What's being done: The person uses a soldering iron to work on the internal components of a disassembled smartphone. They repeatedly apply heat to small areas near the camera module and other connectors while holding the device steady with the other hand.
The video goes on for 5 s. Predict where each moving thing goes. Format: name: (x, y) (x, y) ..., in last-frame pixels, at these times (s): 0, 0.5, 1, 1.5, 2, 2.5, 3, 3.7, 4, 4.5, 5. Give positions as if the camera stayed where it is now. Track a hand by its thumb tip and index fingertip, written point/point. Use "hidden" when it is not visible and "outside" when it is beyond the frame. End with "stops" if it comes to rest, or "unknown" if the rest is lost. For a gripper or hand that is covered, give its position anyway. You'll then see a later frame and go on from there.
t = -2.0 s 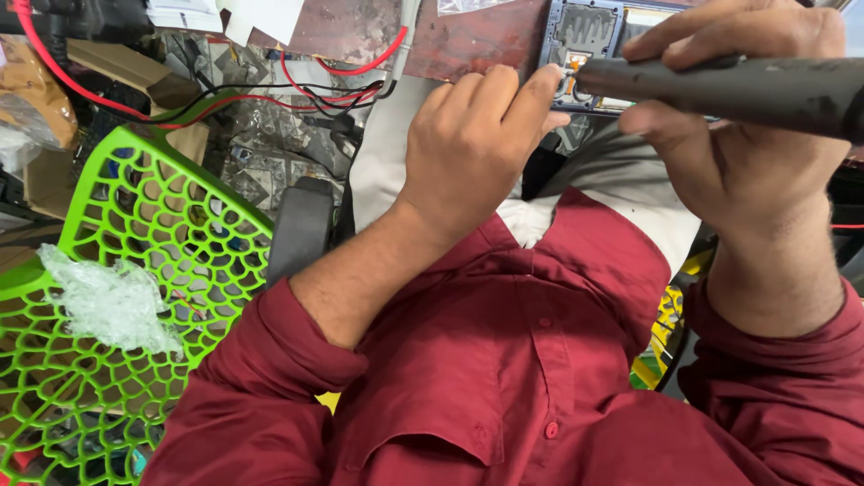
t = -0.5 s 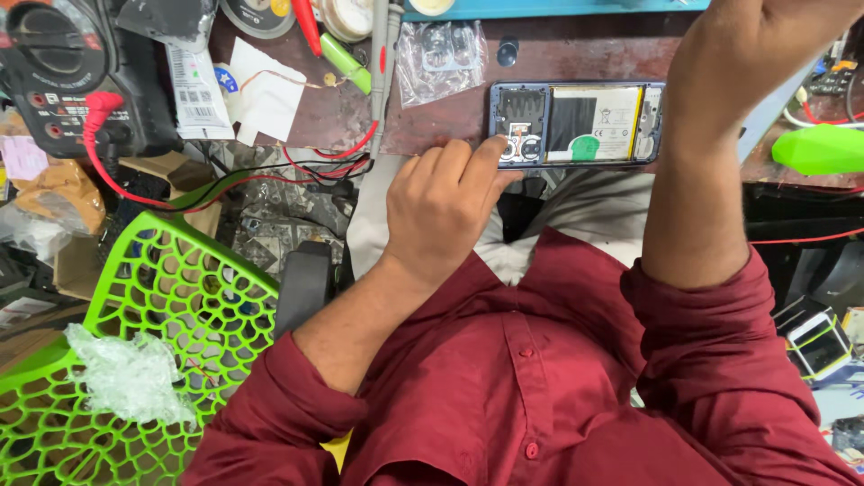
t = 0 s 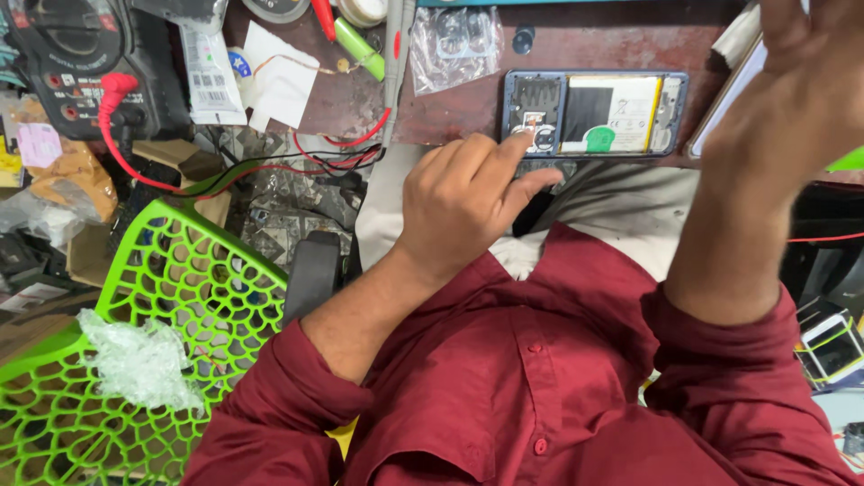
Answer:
silver pen-shaped electric screwdriver: hidden (691, 131) (684, 135) (686, 166) (685, 189) (704, 147) (737, 153) (738, 181) (780, 219) (760, 233) (793, 242)
left hand: (554, 178)/(526, 136) (544, 173)/(546, 145) (541, 170)/(527, 160) (538, 168)/(528, 159) (522, 184)/(541, 159) (515, 145)/(508, 128) (507, 144)/(498, 136) (543, 176)/(540, 160) (546, 122)/(532, 112) outside (647, 125)/(646, 97)
right hand: (829, 13)/(810, 61) (749, 147)/(739, 118) (749, 152)/(733, 111) (752, 191)/(734, 140) (694, 224)/(734, 158) (776, 161)/(723, 143) (812, 174)/(776, 145) (734, 202)/(747, 161) (768, 240)/(789, 197) (718, 243)/(750, 213) (764, 255)/(781, 221)

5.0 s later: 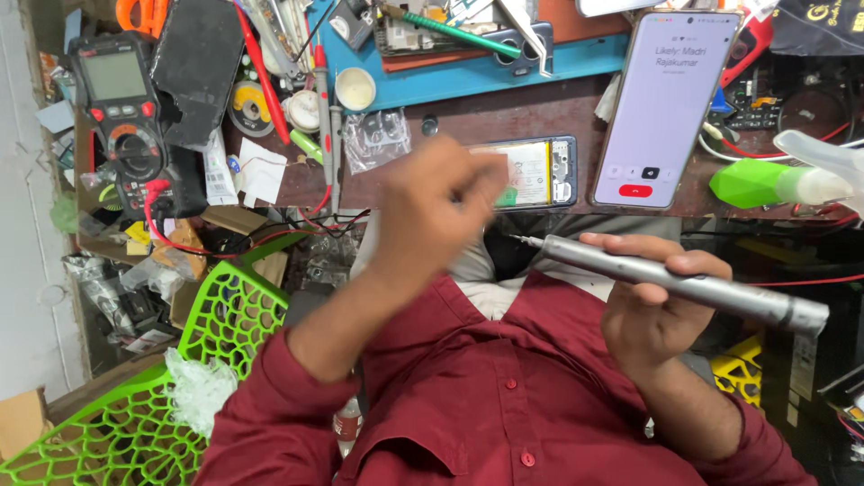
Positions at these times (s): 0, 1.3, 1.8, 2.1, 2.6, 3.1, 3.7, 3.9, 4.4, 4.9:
silver pen-shaped electric screwdriver: (679, 283) (664, 257) (659, 256) (657, 260) (651, 265) (653, 278) stops
left hand: (504, 187)/(498, 165) outside unknown
right hand: (649, 297)/(670, 262) (647, 268)/(665, 237) (640, 266)/(658, 235) (640, 270)/(659, 239) (633, 279)/(651, 247) (630, 291)/(652, 258) (639, 295)/(664, 256) stops

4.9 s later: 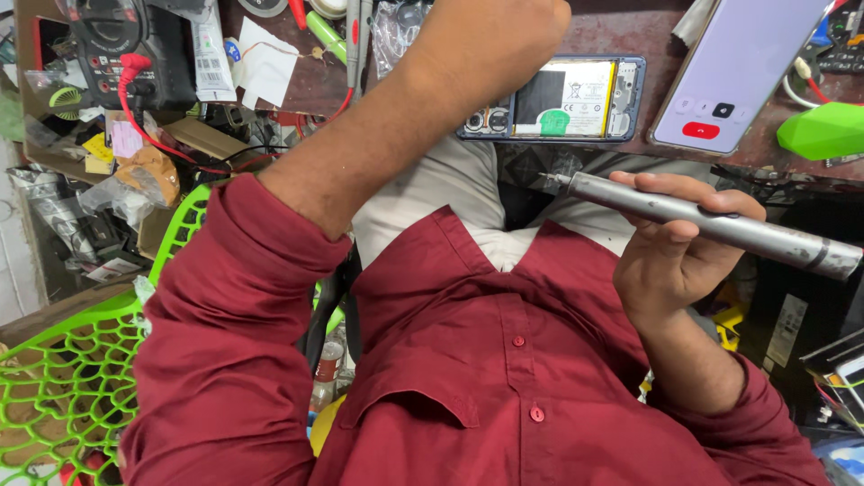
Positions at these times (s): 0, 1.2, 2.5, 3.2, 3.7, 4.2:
silver pen-shaped electric screwdriver: (710, 221) (719, 218) (675, 269) (657, 198) (548, 135) (549, 151)
right hand: (686, 234)/(713, 198) (696, 231)/(725, 194) (676, 297)/(706, 252) (669, 233)/(695, 183) (510, 160)/(570, 111) (508, 169)/(564, 126)

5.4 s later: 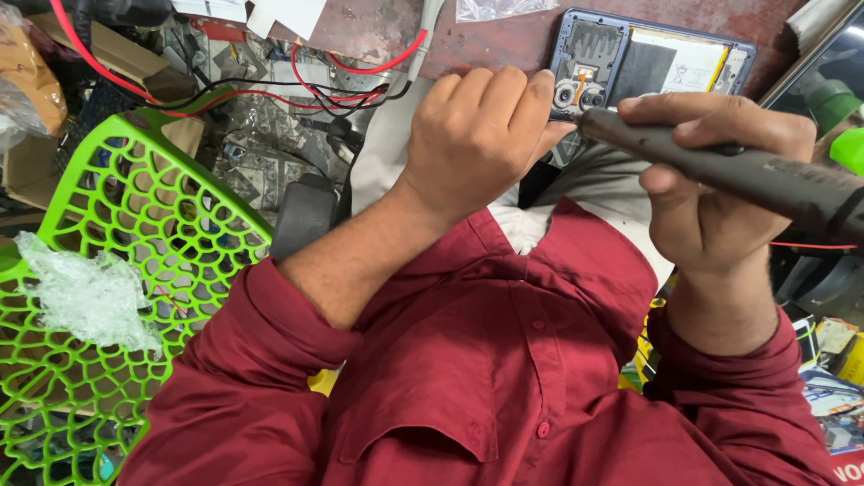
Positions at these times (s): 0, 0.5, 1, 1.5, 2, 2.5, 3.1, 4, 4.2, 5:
silver pen-shaped electric screwdriver: (729, 167) (724, 157) (860, 59) (863, 65) (763, 168) (765, 181) (775, 198) (805, 270) (802, 253) (827, 26)
left hand: (569, 126)/(542, 76) (564, 126)/(542, 75) (574, 134)/(529, 124) (611, 155)/(554, 144) (615, 191)/(641, 167) (626, 207)/(628, 182) (626, 201)/(626, 179) (607, 185)/(604, 179) (612, 190)/(609, 172) (580, 156)/(595, 74)
right hand: (647, 177)/(710, 125) (629, 165)/(697, 119) outside (862, 79)/outside (826, 175)/(777, 162) (819, 191)/(776, 172) (837, 210)/(790, 187) (788, 306)/(830, 268) (795, 289)/(843, 237) (781, 49)/(840, 4)

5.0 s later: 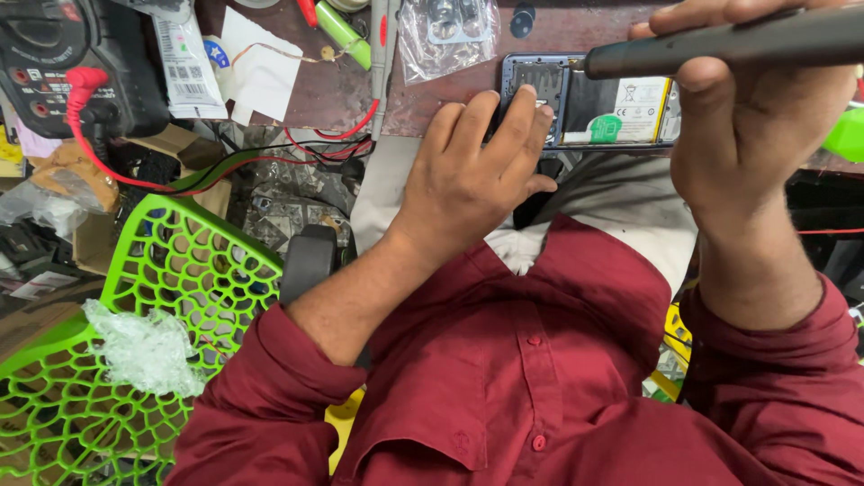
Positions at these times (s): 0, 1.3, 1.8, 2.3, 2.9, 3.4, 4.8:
silver pen-shaped electric screwdriver: (736, 46) (671, 28) (665, 44) (626, 55) (703, 94) (804, 254) (785, 228)
left hand: (546, 183)/(541, 110) (549, 181)/(540, 106) (553, 180)/(544, 106) (548, 185)/(542, 113) (563, 205)/(554, 135) (617, 259)/(622, 236) unknown
right hand: (694, 73)/(747, 22) (587, 69)/(614, 37) (579, 81)/(603, 56) (582, 86)/(586, 69) (816, 92)/(805, 95) (806, 263)/(786, 233) (770, 234)/(766, 206)

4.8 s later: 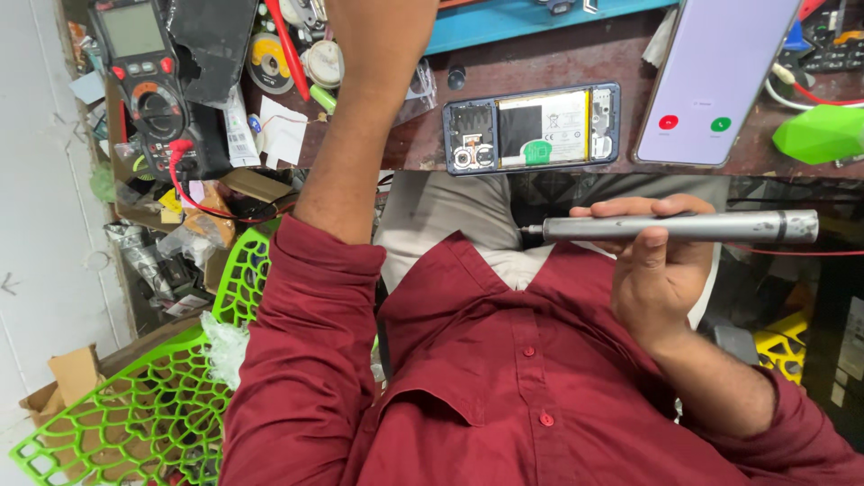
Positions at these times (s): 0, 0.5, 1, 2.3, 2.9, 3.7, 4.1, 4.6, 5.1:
silver pen-shaped electric screwdriver: (675, 228) (672, 228) (682, 239) (669, 326) (662, 327) (621, 280) (543, 119) (532, 68) (532, 67)
right hand: (655, 234)/(661, 209) (651, 235)/(654, 210) (656, 248)/(662, 221) (718, 376)/(674, 295) (673, 361)/(687, 307) (623, 311)/(645, 261) (563, 157)/(556, 100) (517, 90)/(554, 58) (521, 98)/(541, 56)

